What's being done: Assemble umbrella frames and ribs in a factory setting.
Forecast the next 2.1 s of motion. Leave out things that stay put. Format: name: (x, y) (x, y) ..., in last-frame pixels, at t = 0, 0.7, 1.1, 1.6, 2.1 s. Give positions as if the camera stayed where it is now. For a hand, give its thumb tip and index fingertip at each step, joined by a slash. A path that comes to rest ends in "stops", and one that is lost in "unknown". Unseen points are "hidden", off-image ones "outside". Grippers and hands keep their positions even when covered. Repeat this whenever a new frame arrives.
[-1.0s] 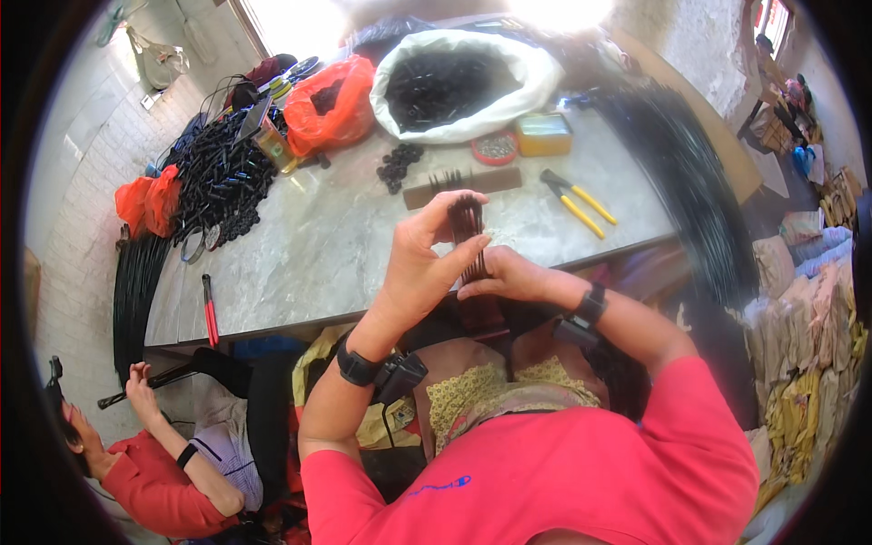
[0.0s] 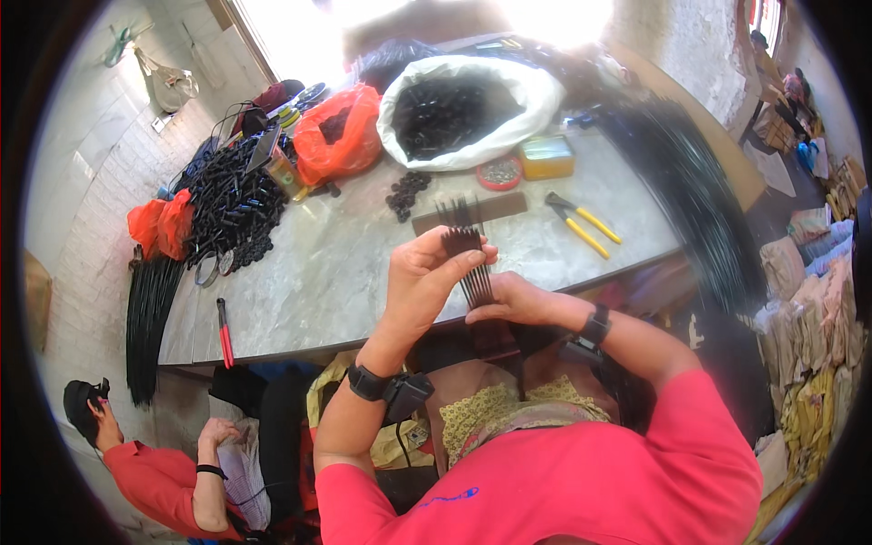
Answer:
bundle of black umbrella ribs: (467, 256) (472, 270) (467, 268) (469, 275) (481, 275)
left hand: (477, 254)/(482, 239) (483, 268)/(491, 254) (475, 257)/(483, 246) (472, 257)/(480, 246) (465, 282)/(470, 276)
right hand: (471, 324)/(481, 307) (472, 325)/(479, 308) (497, 279)/(482, 219) (477, 282)/(456, 237) (497, 234)/(505, 247)

